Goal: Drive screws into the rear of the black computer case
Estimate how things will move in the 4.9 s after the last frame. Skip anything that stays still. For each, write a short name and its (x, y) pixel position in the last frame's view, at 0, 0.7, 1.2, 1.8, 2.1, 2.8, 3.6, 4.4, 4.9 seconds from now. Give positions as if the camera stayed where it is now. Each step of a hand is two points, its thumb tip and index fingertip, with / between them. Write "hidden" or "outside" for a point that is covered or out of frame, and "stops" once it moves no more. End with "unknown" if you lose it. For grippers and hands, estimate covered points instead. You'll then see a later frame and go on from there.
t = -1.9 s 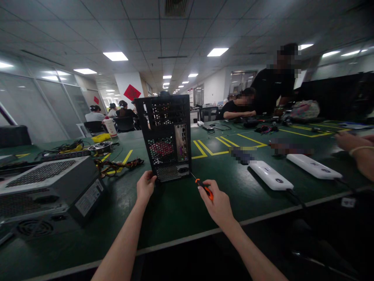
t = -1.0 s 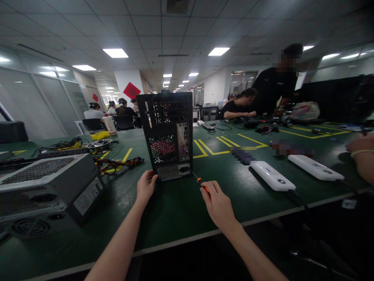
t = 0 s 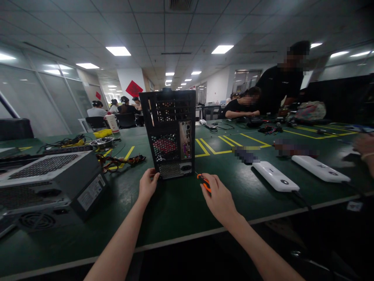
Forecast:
left hand: (158, 174)/(158, 170) (159, 173)/(158, 170) (159, 173)/(158, 170) (157, 172)/(154, 169) (182, 180)/(183, 177) (185, 172)/(186, 168) stops
right hand: (205, 185)/(202, 176) (202, 189)/(202, 181) (202, 192)/(201, 182) (200, 192)/(198, 187) (201, 191)/(197, 185) (201, 192)/(196, 188) (202, 190)/(199, 186) stops

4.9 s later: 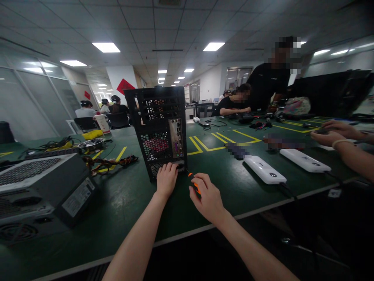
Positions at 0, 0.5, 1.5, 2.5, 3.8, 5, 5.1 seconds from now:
right hand: (193, 188)/(192, 183) (195, 186)/(194, 181) (196, 185)/(196, 179) (195, 187)/(193, 180) (194, 189)/(194, 190) (197, 185)/(198, 184) (196, 186)/(195, 180)

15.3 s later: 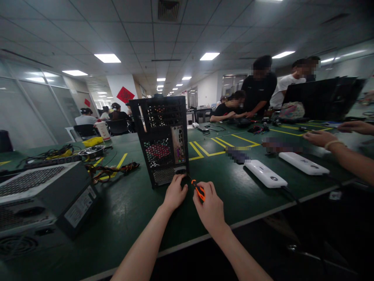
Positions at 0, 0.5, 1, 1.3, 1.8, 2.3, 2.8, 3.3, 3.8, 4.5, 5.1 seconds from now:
left hand: (186, 186)/(187, 176) (186, 186)/(187, 176) (187, 182)/(187, 175) (186, 180)/(186, 176) (184, 179)/(185, 175) (184, 180)/(185, 177) (180, 173)/(177, 184) (189, 182)/(189, 181) (185, 179)/(186, 175) stops
right hand: (198, 191)/(198, 186) (198, 192)/(198, 186) (198, 191)/(197, 185) (197, 192)/(197, 187) (197, 192)/(197, 187) (194, 191)/(194, 187) (195, 190)/(195, 188) (196, 190)/(196, 187) (195, 192)/(195, 189) (195, 192)/(194, 188) (196, 195)/(192, 191)

